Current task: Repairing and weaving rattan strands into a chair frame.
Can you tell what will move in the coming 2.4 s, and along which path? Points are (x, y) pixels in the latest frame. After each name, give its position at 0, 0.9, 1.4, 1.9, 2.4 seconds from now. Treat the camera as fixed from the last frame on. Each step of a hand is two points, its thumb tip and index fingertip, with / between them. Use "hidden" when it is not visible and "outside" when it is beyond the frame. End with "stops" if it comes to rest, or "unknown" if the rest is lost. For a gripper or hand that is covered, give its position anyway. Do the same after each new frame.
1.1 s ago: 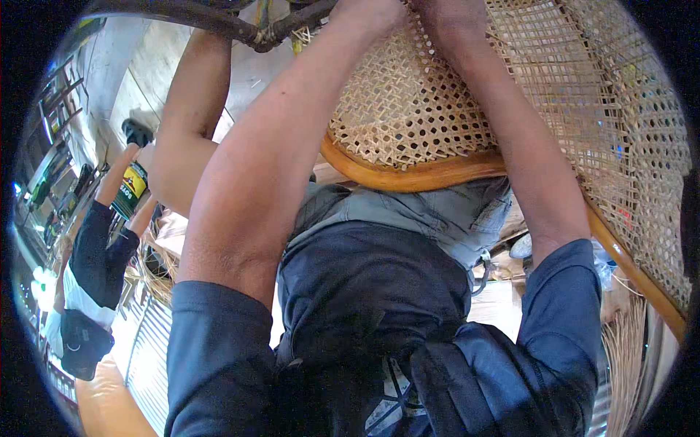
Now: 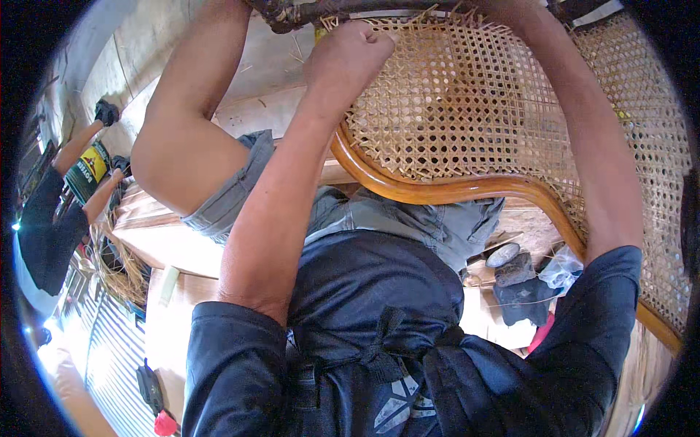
thin rattan strand: (381, 32) (378, 38) (431, 13) (442, 15) (447, 18)
left hand: (387, 40)/(369, 49) (365, 36)/(340, 48) (420, 14)/(408, 13) (422, 30)/(412, 30) (418, 20)/(410, 19)
right hand: outside (410, 32)/(397, 25) (455, 31)/(458, 26) (473, 33)/(476, 38) (456, 29)/(461, 23)

